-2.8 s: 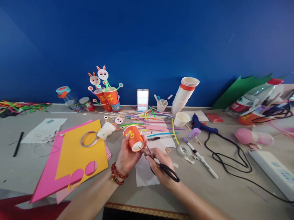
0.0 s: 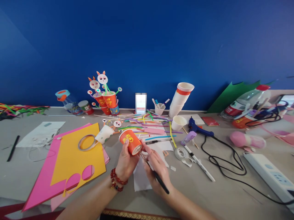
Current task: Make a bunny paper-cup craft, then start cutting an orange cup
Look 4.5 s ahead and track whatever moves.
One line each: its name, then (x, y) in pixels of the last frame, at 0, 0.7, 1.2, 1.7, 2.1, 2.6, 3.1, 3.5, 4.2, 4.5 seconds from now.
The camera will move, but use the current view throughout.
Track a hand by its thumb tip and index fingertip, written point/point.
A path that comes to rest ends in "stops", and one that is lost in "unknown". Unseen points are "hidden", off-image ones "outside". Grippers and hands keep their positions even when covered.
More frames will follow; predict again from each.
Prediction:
orange paper cup: (130, 142) (130, 142) (136, 130) (138, 131) (138, 132) (138, 136) (137, 138) stops
black-handled scissors: (153, 171) (153, 169) (160, 154) (162, 154) (164, 154) (162, 158) (162, 159) (164, 157) (162, 160) (163, 160)
left hand: (129, 138)/(136, 137) (129, 139)/(134, 137) (135, 127)/(137, 125) (142, 132)/(144, 133) (137, 130)/(141, 129) (134, 131)/(140, 128) (132, 133)/(139, 130) (133, 137)/(139, 133) stops
right hand: (146, 162)/(139, 156) (145, 161)/(139, 153) (151, 143)/(148, 135) (152, 145)/(149, 148) (154, 145)/(151, 149) (151, 148)/(148, 151) (151, 149)/(148, 153) (153, 148)/(149, 152) (151, 151)/(147, 154) (150, 151)/(148, 153)

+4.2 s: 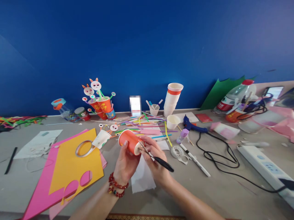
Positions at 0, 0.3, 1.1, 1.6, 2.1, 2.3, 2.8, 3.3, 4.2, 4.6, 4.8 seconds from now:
black-handled scissors: (155, 159) (156, 159) (158, 155) (156, 158) (158, 155) (156, 152) (152, 161) (153, 169) (155, 165) (155, 162) (153, 169)
left hand: (129, 140)/(134, 136) (128, 139)/(134, 135) (131, 142)/(135, 139) (130, 140)/(136, 138) (131, 143)/(135, 140) (132, 143)/(135, 139) (128, 138)/(137, 136) (131, 141)/(140, 139) stops
right hand: (144, 151)/(141, 154) (144, 151)/(142, 153) (145, 150)/(143, 154) (144, 150)/(143, 155) (144, 150)/(143, 153) (144, 148)/(141, 148) (145, 149)/(141, 154) (144, 154)/(140, 157) (144, 156)/(144, 163) (144, 154)/(146, 162) (143, 157)/(141, 163)

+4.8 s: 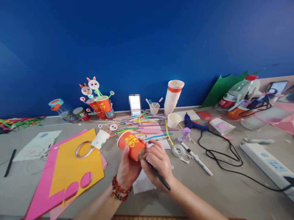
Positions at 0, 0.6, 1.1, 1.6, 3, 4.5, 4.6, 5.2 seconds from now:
black-handled scissors: (154, 170) (155, 159) (156, 162) (153, 160) (147, 163) (149, 164) (149, 164) (157, 160)
left hand: (129, 144)/(138, 140) (129, 145)/(136, 138) (125, 139)/(132, 135) (130, 139)/(135, 137) (133, 140)/(140, 144) stops
right hand: (144, 158)/(142, 164) (144, 153)/(149, 163) (145, 155)/(147, 160) (148, 148)/(142, 142) (147, 153)/(144, 154) (146, 155)/(143, 153) (146, 155)/(143, 154) (145, 151)/(143, 153)

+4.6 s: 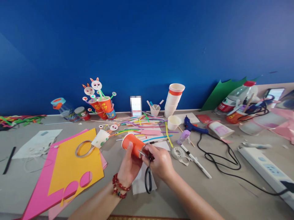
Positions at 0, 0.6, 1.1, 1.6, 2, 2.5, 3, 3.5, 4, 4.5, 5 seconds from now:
black-handled scissors: (149, 165) (156, 161) (148, 166) (150, 167) (153, 165) (164, 155) (158, 158) (154, 155) (159, 158) (156, 159) (159, 154)
left hand: (133, 142)/(140, 144) (132, 141)/(140, 144) (132, 142)/(142, 145) (131, 141)/(141, 144) (133, 141)/(142, 143) (127, 144)/(145, 144) (129, 147)/(143, 143) (130, 144)/(142, 141) (128, 139)/(137, 139) (129, 140)/(138, 139) (131, 140)/(141, 142)
right hand: (146, 156)/(144, 155) (146, 152)/(143, 153) (146, 155)/(143, 154) (146, 155)/(143, 153) (145, 151)/(145, 155) (155, 142)/(151, 129) (152, 159)/(148, 152) (159, 155)/(153, 160) (162, 167)/(164, 163) (161, 161)/(162, 158) (164, 158)/(168, 158)

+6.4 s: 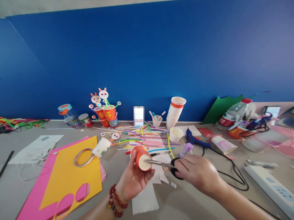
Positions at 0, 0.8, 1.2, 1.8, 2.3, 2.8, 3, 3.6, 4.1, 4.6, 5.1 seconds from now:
orange paper cup: (141, 158) (136, 154) (133, 152) (136, 153) (138, 156) (139, 157) (136, 154) (141, 159) (143, 163) stops
black-handled scissors: (168, 165) (164, 180) (161, 187) (169, 176) (180, 177) (180, 177) (180, 177) (180, 177) (168, 174) (172, 178) (180, 192)
left hand: (137, 152)/(148, 158) (133, 150)/(140, 148) (128, 150)/(135, 146) (132, 150)/(140, 148) (136, 154)/(145, 155) (137, 156)/(144, 156) (132, 152)/(141, 151) (144, 160)/(144, 155) (146, 162)/(145, 152) (139, 155)/(144, 155) (144, 163)/(138, 152)
right hand: (176, 163)/(180, 169) (163, 184)/(177, 192) (167, 193)/(169, 212) (179, 182)/(179, 182) (151, 164)/(147, 165) (152, 165)/(150, 169) (153, 162)/(154, 167) (168, 180)/(164, 186) (176, 178)/(168, 172) (178, 179)/(167, 169) (182, 184)/(170, 168)

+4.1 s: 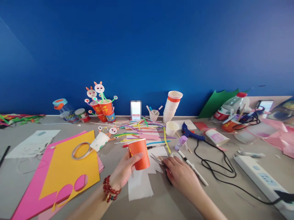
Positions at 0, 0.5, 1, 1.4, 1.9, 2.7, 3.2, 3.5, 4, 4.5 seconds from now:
orange paper cup: (139, 155) (137, 154) (137, 156) (140, 164) (136, 172) (139, 160) (141, 161) stops
black-handled scissors: (163, 164) (166, 168) (172, 179) (158, 164) (155, 158) (169, 159) (158, 161) (163, 160) (160, 168) (163, 171)
left hand: (141, 153)/(141, 144) (135, 147)/(140, 147) (140, 155)/(134, 144) (139, 167)/(138, 149) (128, 173)/(142, 152) (143, 167)/(136, 148) (139, 157)/(138, 162) (140, 158)/(142, 161) (140, 158)/(142, 162) (141, 160)/(140, 163)
right hand: (171, 168)/(164, 163) (172, 169)/(162, 160) (174, 172)/(165, 158) (160, 161)/(157, 152) (160, 161)/(152, 155) (172, 158)/(168, 150) (163, 164)/(156, 151) (171, 159)/(158, 150) (153, 167)/(151, 154) (153, 166)/(147, 164)

